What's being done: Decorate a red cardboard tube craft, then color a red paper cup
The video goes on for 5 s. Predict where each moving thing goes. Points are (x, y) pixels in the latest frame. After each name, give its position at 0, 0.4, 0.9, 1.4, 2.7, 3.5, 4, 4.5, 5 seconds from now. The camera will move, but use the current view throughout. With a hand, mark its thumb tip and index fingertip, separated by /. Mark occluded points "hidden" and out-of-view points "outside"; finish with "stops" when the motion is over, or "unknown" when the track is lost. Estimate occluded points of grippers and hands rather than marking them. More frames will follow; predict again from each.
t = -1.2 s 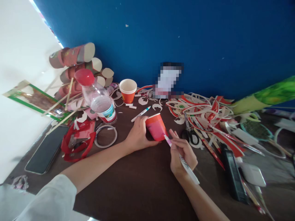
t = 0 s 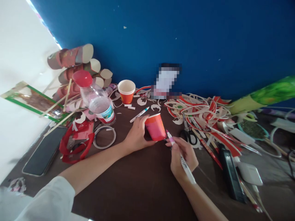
white marker with pink tip: (182, 159) (173, 156) (172, 154) (172, 154) (174, 152) (171, 153) (173, 151) (176, 150) (175, 153)
right hand: (174, 143)/(172, 138) (162, 144)/(163, 139) (161, 142)/(162, 137) (162, 142)/(163, 137) (163, 141)/(164, 135) (161, 142)/(161, 136) (163, 141)/(164, 134) (166, 140)/(166, 134) (164, 141)/(164, 135)

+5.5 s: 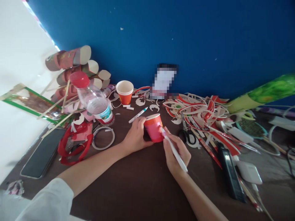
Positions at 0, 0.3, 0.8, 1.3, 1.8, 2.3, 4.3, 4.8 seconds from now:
red paper cup with pink coloring: (154, 128) (154, 128) (154, 128) (154, 128) (154, 128) (154, 128) (159, 135) (159, 135)
white marker with pink tip: (174, 150) (173, 152) (173, 152) (174, 152) (175, 152) (177, 150) (190, 147) (189, 149)
left hand: (153, 141)/(149, 118) (154, 141)/(149, 118) (155, 141)/(148, 118) (154, 141)/(148, 118) (155, 141)/(149, 118) (153, 141)/(148, 118) (151, 146)/(159, 118) (151, 146)/(159, 119)
right hand: (165, 140)/(164, 133) (163, 142)/(162, 135) (164, 142)/(161, 136) (164, 141)/(162, 134) (165, 141)/(162, 134) (167, 139)/(166, 134) (175, 135)/(176, 146) (174, 136)/(176, 147)

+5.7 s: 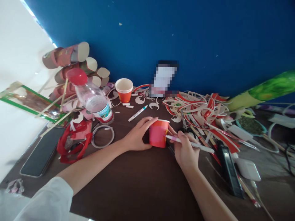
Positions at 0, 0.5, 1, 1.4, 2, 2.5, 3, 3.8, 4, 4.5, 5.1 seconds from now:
white marker with pink tip: (190, 144) (190, 144) (183, 149) (176, 154) (175, 152) (175, 154) (174, 153) (175, 155) (178, 152) (179, 152) (174, 154)
left hand: (151, 145)/(158, 118) (151, 145)/(158, 118) (155, 146)/(153, 118) (155, 145)/(152, 119) stops

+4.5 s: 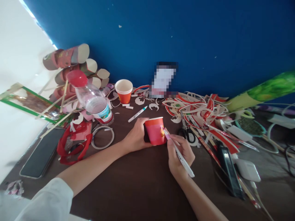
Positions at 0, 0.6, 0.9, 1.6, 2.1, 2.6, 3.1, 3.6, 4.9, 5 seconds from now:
white marker with pink tip: (178, 153) (173, 155) (174, 157) (175, 154) (177, 155) (176, 157) (174, 158) (173, 157) (175, 159) (177, 158)
right hand: (169, 138)/(168, 137) (163, 142)/(163, 138) (163, 144)/(164, 139) (165, 141)/(165, 138) (166, 141)/(166, 138) (165, 143)/(164, 140) (164, 143)/(163, 140) (162, 143)/(162, 139) (164, 143)/(163, 141) (166, 142)/(165, 141)

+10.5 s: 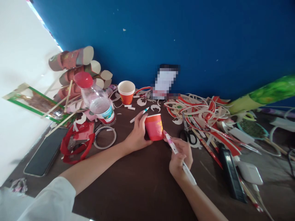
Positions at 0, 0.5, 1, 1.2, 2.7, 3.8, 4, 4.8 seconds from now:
red paper cup with pink coloring: (154, 127) (155, 129) (161, 139) stops
white marker with pink tip: (180, 158) (176, 155) (199, 147) (199, 148) (195, 149) (192, 153) (193, 151) (194, 150)
left hand: (154, 140)/(148, 113) (154, 141)/(150, 115) (155, 150)/(161, 120) (156, 151)/(161, 120) (156, 152)/(161, 122) (157, 153)/(161, 122) (156, 153)/(160, 122) (158, 152)/(158, 123)
right hand: (181, 153)/(171, 139) (165, 144)/(168, 140) (184, 134)/(186, 140) (181, 134)/(183, 143) (175, 137)/(180, 149) (171, 141)/(177, 153) (176, 138)/(180, 150) (177, 136)/(179, 149)

